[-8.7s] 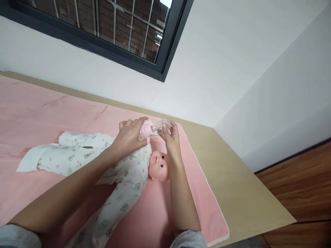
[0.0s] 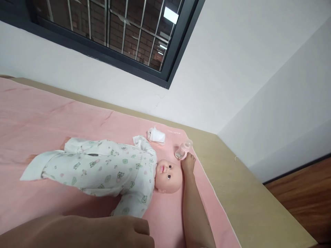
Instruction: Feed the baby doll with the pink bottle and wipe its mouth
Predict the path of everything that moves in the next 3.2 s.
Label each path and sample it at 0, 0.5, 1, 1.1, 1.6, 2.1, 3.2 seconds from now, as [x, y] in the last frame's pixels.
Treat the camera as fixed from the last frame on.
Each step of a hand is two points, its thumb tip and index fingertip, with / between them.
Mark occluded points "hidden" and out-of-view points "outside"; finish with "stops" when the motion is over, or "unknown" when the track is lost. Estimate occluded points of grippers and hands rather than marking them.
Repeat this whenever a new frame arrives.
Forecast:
pink baby bottle: [183, 150] [182, 150] [182, 147] [181, 145] [160, 144] [152, 148] [146, 141]
clear bottle cap: [189, 144] [189, 144] [192, 142] [192, 139] [175, 139] [165, 146] [178, 139]
right hand: [184, 156]/[185, 154] [193, 144]/[194, 141] [186, 141]/[194, 137] [187, 139]/[195, 134] [166, 144]/[176, 129] [157, 151]/[166, 135] [175, 142]/[182, 129]

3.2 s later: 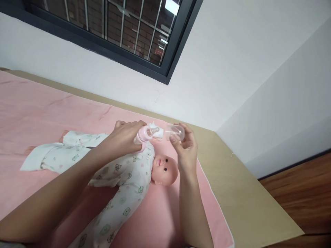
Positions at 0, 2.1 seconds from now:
pink baby bottle: [143, 135] [112, 121]
clear bottle cap: [175, 133] [179, 149]
left hand: [136, 142]/[144, 132] [114, 121]/[108, 109]
right hand: [171, 135]/[179, 123] [184, 144]/[186, 141]

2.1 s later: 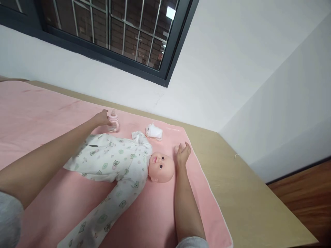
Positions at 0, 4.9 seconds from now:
pink baby bottle: [113, 122] [123, 118]
left hand: [115, 122]/[110, 111] [129, 118]/[127, 113]

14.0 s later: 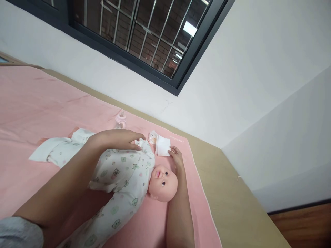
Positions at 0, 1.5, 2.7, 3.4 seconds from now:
white wipe: [163, 146] [161, 154] [154, 172] [155, 168]
left hand: [139, 147]/[144, 141] [167, 156]/[166, 156] [152, 172]/[149, 168] [151, 162]/[150, 164]
right hand: [168, 150]/[170, 147] [166, 148]/[174, 152] [165, 153]/[168, 154] [167, 154]/[170, 154]

